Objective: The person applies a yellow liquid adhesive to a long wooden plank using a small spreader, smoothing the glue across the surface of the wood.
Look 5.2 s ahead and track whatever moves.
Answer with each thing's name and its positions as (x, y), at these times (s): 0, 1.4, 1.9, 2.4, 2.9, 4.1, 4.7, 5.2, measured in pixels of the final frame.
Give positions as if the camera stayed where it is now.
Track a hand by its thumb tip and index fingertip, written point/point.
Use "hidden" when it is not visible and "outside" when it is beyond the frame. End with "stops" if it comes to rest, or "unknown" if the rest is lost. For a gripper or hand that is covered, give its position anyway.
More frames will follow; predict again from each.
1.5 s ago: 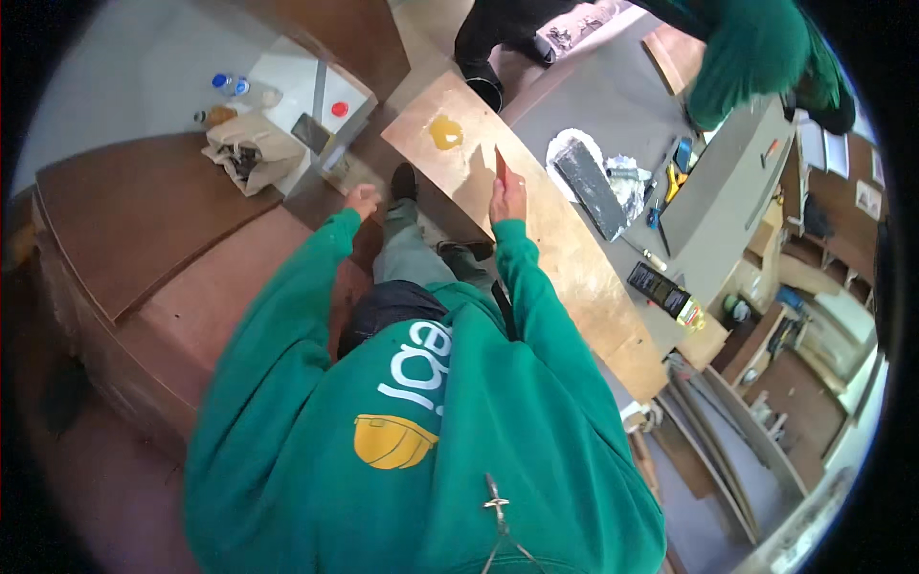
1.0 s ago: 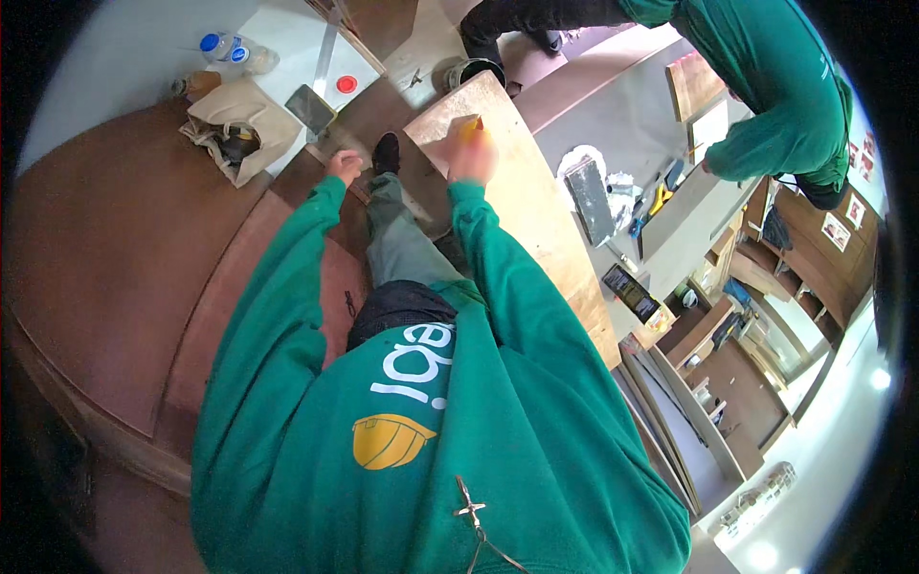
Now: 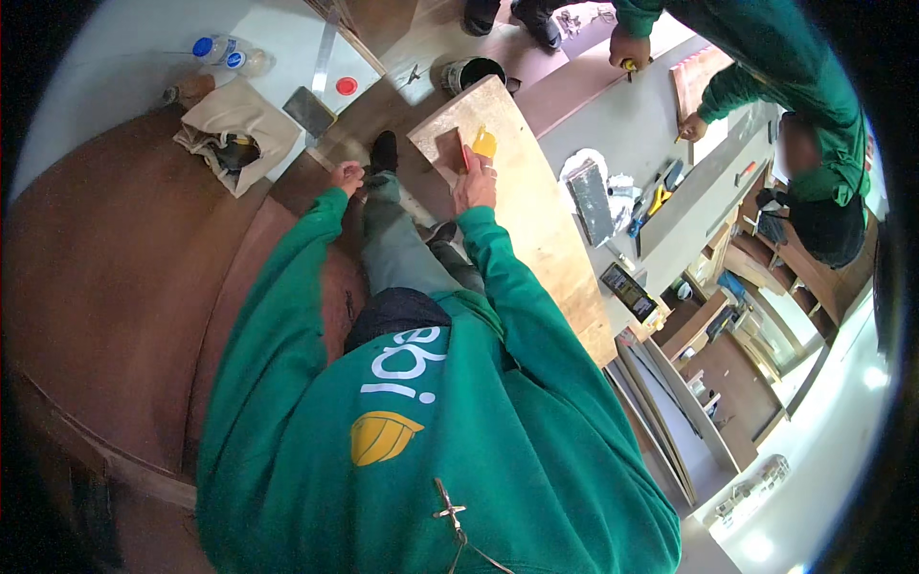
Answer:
red plastic glue spreader: (468, 158) (480, 154) (494, 131) (465, 194) (500, 153) (514, 153) (519, 135) (496, 134)
left hand: (362, 169)/(357, 163) (362, 187)/(356, 180) (365, 182)/(361, 176) (375, 182)/(373, 176) (389, 202)/(383, 194) (386, 208)/(381, 200) (386, 197)/(381, 190) (386, 206)/(381, 200)
right hand: (462, 176)/(465, 148) (493, 177)/(486, 151) (505, 153)/(498, 127) (484, 210)/(472, 184) (513, 176)/(504, 151) (531, 158)/(509, 158) (536, 141)/(514, 135) (512, 134)/(491, 135)

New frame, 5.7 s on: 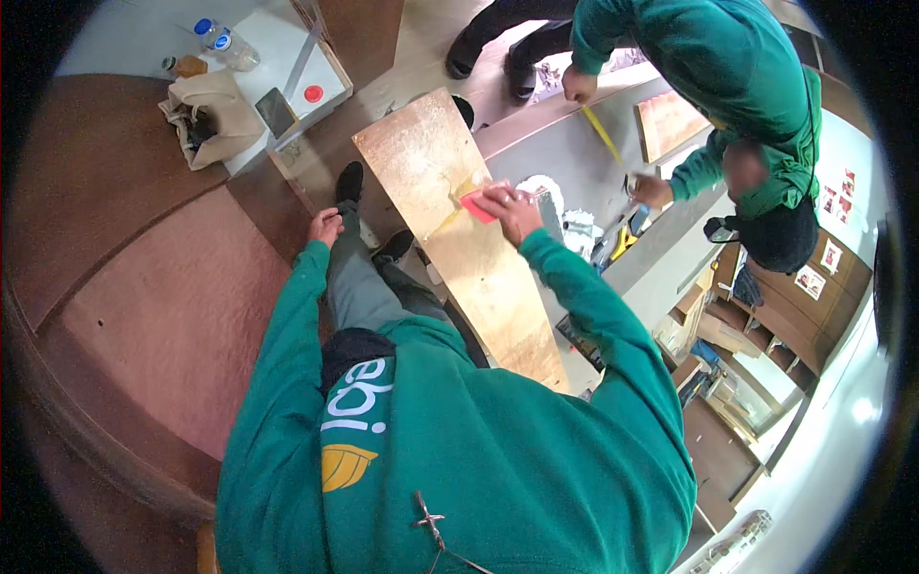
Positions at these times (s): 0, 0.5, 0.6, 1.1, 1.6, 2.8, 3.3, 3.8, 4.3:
red plastic glue spreader: (481, 204) (442, 178) (455, 187) (474, 249) (447, 220) (481, 232) (497, 234) (419, 281) (477, 252)
left hand: (338, 218)/(335, 212) (344, 224)/(343, 218) (349, 224)/(347, 217) (347, 234)/(343, 226) (356, 222)/(355, 215) (349, 241)/(346, 233) (349, 233)/(345, 225) (360, 240)/(358, 232) (355, 259)/(352, 252)
right hand: (498, 212)/(477, 200) (456, 183)/(432, 182) (471, 190)/(447, 188) (492, 259)/(474, 245) (462, 236)/(454, 217) (495, 241)/(479, 227) (506, 251)/(501, 231) (432, 290)/(424, 273) (489, 263)/(470, 258)

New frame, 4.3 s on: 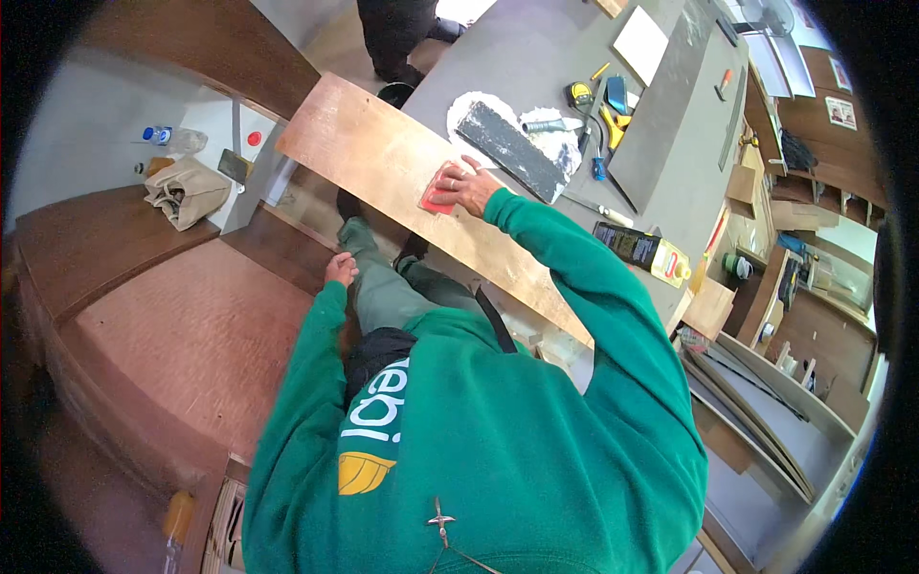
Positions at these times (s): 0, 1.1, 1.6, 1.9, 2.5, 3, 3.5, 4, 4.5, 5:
red plastic glue spreader: (438, 192) (477, 178) (425, 255) (463, 231) (481, 240) (485, 228) (509, 244) (524, 263) (534, 272) (522, 263)
left hand: (351, 257)/(350, 253) (348, 245)/(346, 238) (343, 244)/(342, 237) (333, 247)/(333, 243) (334, 214)/(338, 210) (325, 207)/(328, 207) (352, 242)/(354, 238) (405, 279)/(401, 265) (440, 290)/(432, 273) (423, 291)/(419, 283)
right hand: (457, 199)/(434, 201) (493, 192)/(482, 175) (439, 260)/(425, 249) (471, 244)/(465, 223) (483, 257)/(489, 233) (476, 251)/(491, 225) (500, 256)/(515, 236) (529, 278)/(526, 259) (541, 284)/(539, 267) (532, 277)/(524, 261)

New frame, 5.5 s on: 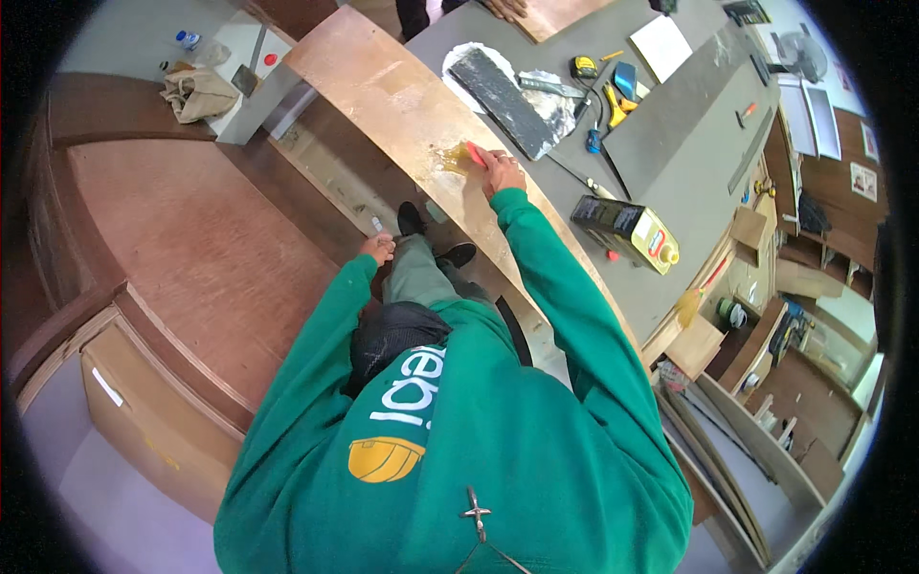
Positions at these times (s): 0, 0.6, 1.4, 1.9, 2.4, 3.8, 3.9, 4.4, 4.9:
red plastic glue spreader: (475, 155) (418, 190) (445, 145) (489, 138) (468, 153) (537, 194) (534, 183) (515, 224) (523, 232)
left hand: (392, 243)/(392, 238) (378, 226)/(379, 223) (409, 250)/(409, 245) (411, 248)/(410, 242) (412, 252)/(411, 244) (458, 255)/(460, 244) (437, 265)/(436, 248) (432, 279)/(426, 264) (436, 282)/(434, 271)
right hand: (488, 168)/(477, 149) (435, 201)/(422, 185) (466, 146)/(442, 151) (506, 136)/(484, 139) (490, 157)/(464, 163) (542, 208)/(540, 190) (534, 195)/(535, 177) (515, 229)/(513, 216) (523, 237)/(523, 223)

